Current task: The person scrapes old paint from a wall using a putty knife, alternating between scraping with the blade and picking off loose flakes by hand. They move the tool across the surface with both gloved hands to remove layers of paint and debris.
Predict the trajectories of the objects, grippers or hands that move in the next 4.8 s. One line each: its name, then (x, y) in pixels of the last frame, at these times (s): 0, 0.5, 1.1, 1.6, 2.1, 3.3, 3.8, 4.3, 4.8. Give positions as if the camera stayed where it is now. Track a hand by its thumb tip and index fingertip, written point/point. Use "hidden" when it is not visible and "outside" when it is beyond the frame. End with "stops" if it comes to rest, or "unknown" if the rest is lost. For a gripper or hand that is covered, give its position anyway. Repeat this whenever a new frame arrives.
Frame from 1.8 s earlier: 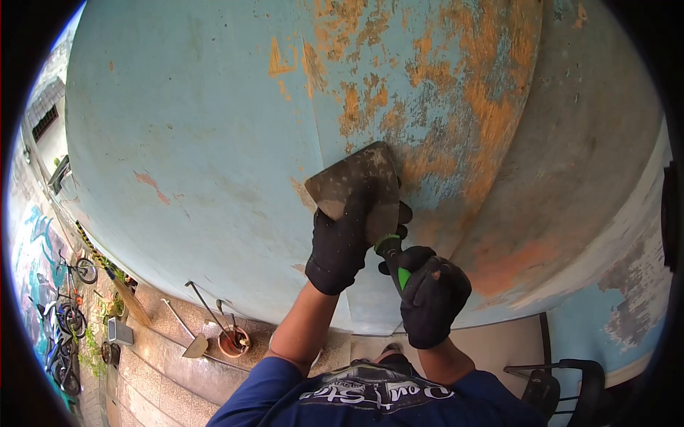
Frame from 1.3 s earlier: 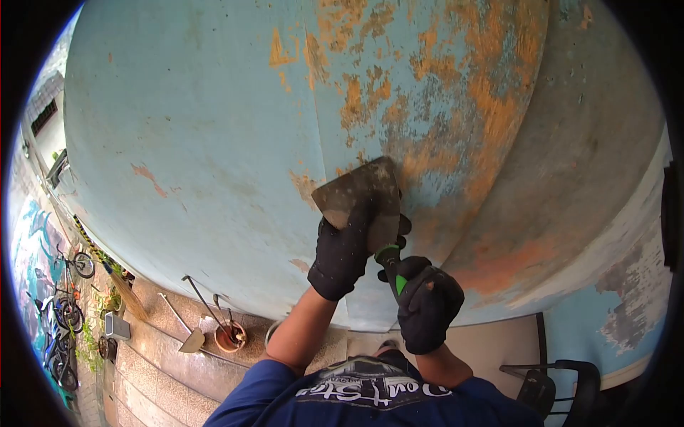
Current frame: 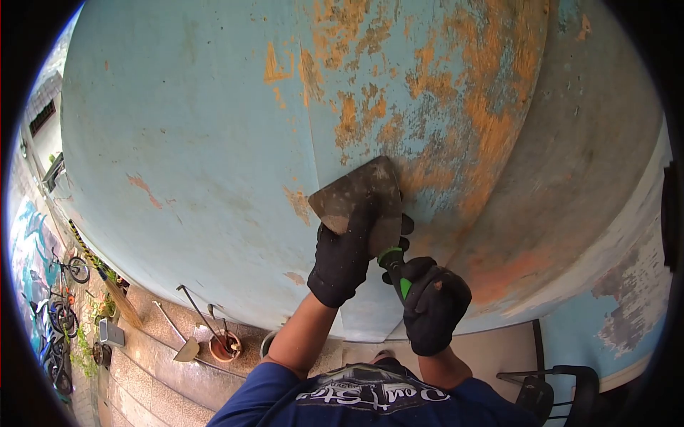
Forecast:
putty knife with green and black handle: (377, 224) (374, 217) (372, 219) (368, 219) (371, 224) (367, 248) (362, 254) (371, 261) (366, 250)
left hand: (377, 207)/(372, 193) (376, 206)/(374, 191) (366, 204)/(373, 194) (360, 195)/(367, 186) (371, 201)/(370, 187) (361, 228)/(366, 222) (371, 255)/(386, 256) (372, 252)/(393, 246) (369, 241)/(387, 237)
right hand: (428, 278)/(419, 293) (438, 285)/(424, 308) (436, 286)/(422, 313) (436, 278)/(421, 308) (433, 281)/(418, 312) (408, 301)/(401, 327) (398, 312)/(395, 320) (408, 334)/(398, 338) (425, 332)/(396, 328)

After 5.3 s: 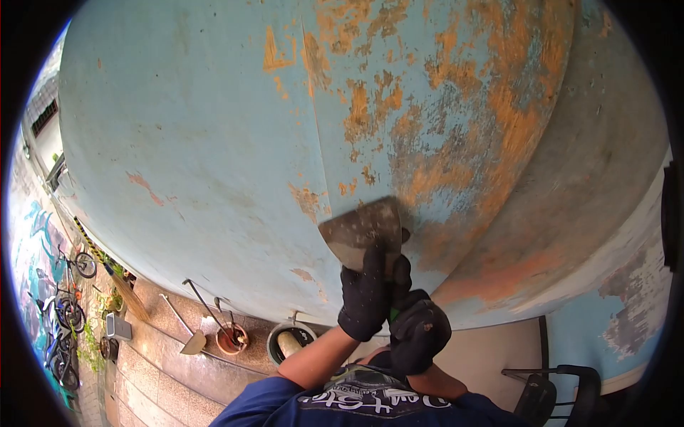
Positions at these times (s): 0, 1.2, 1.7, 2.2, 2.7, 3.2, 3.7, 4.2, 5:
putty knife with green and black handle: (374, 253) (379, 249) (382, 255) (371, 287) (410, 289) (416, 273) (428, 265) (439, 260) (431, 260)
left hand: (377, 239)/(396, 234) (380, 234)/(395, 228) (388, 240)/(400, 233) (379, 283)/(389, 280) (403, 326)/(408, 321) (396, 308)/(405, 302) (412, 299)/(419, 300) (422, 296)/(430, 293) (417, 292)/(426, 294)
right hand: (428, 322)/(405, 331) (437, 311)/(416, 333) (440, 311)/(418, 337) (481, 306)/(432, 286) (425, 280)/(421, 269) (435, 263)/(433, 253) (454, 253)/(445, 252) (468, 244)/(460, 244) (457, 238)/(453, 245)

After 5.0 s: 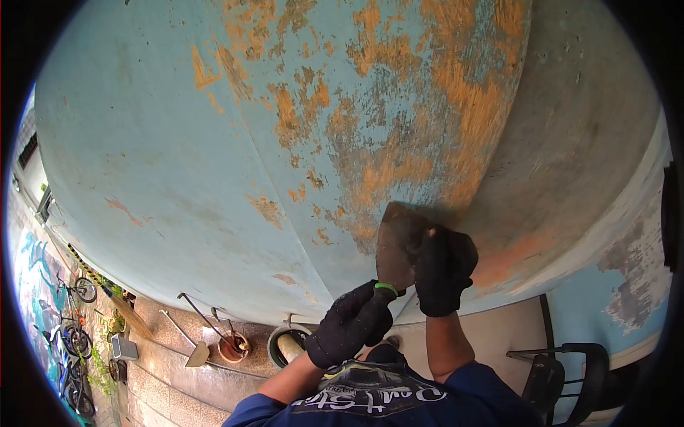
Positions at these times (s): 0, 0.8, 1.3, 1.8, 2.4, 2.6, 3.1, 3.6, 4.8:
putty knife with green and black handle: (399, 259) (394, 265) (392, 253) (391, 270) (391, 259) (386, 268) (382, 266) (375, 261) (377, 269)
left hand: (386, 294)/(399, 294) (378, 298)/(396, 297) (375, 289)/(394, 287) (385, 341)/(371, 288) (382, 314)/(374, 289) (367, 319)/(365, 295) (378, 328)/(380, 303) (369, 328)/(370, 302) (365, 327)/(369, 301)
right hand: (424, 234)/(423, 241) (421, 230)/(418, 240) (419, 223)/(419, 233) (418, 229)/(413, 245) (418, 225)/(413, 242) (410, 235)/(408, 248) (405, 236)/(403, 249) (403, 228)/(402, 247) (408, 228)/(403, 250)

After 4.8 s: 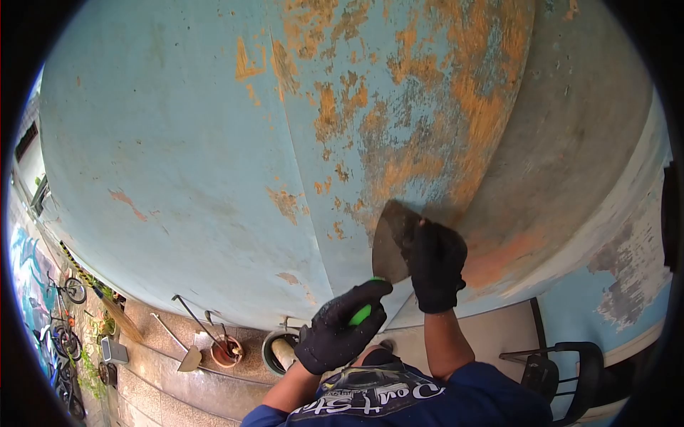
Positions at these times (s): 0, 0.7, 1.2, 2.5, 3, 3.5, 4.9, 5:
putty knife with green and black handle: (392, 257) (396, 243) (394, 255) (383, 261) (401, 256) (399, 256) (398, 259) (397, 263)
right hand: (420, 219)/(415, 240) (422, 212)/(416, 228) (422, 223)/(417, 238) (408, 229)/(404, 246) (426, 221)/(419, 244) (427, 223)/(420, 245) (425, 228)/(417, 247) (425, 232)/(418, 250)

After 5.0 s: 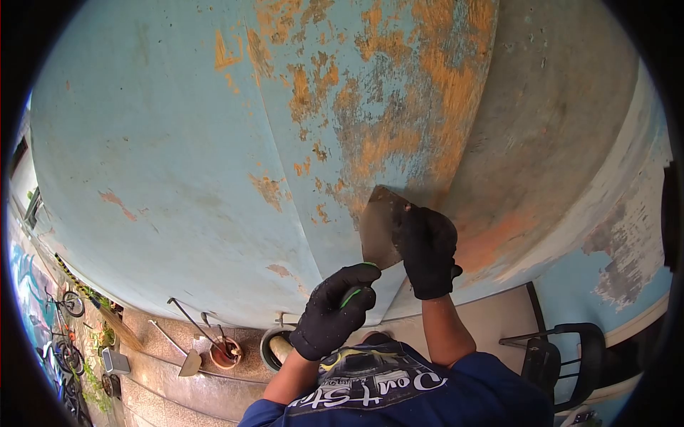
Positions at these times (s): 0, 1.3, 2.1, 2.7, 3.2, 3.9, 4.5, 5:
putty knife with green and black handle: (382, 241) (388, 242) (395, 238) (399, 233) (411, 227) (415, 227) (415, 218) (410, 234)
left hand: (369, 296)/(374, 275) (372, 292)/(378, 276) (378, 286)/(383, 272) (380, 280)/(386, 266) (389, 278)/(396, 263) (392, 279)/(400, 263) (389, 273)/(398, 256) (387, 282)/(395, 268)
right hand: (408, 208)/(402, 228) (410, 213)/(401, 226) (413, 209)/(408, 219) (425, 204)/(414, 220) (440, 201)/(429, 217) (441, 203)/(431, 219) (445, 193)/(436, 213) (437, 203)/(430, 222)

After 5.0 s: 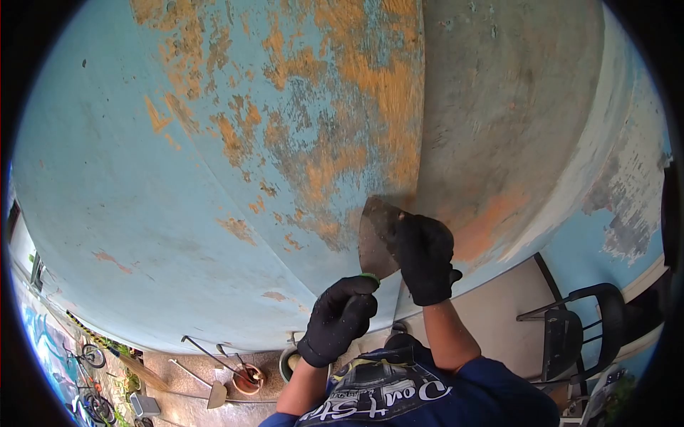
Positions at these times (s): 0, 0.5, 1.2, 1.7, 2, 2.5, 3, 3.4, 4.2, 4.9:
putty knife with green and black handle: (379, 249) (377, 235) (374, 230) (374, 240) (374, 243) (372, 237) (371, 226) (409, 290) (382, 254) (405, 289)
left hand: (366, 300)/(372, 285) (363, 293)/(368, 275) (357, 290)/(364, 273) (356, 293)/(365, 278) (358, 295)/(365, 280) (356, 291)/(364, 279) (354, 282)/(363, 266) (382, 306)/(385, 289) (380, 247)/(385, 252) (400, 278)/(403, 274)
right hand: (401, 213)/(398, 233) (400, 201)/(397, 222) (401, 200)/(398, 221) (400, 202)/(399, 224) (398, 203)/(397, 223) (399, 206)/(398, 225) (397, 192)/(396, 213) (424, 257)/(423, 262) (411, 312)/(403, 285) (416, 338)/(408, 320)

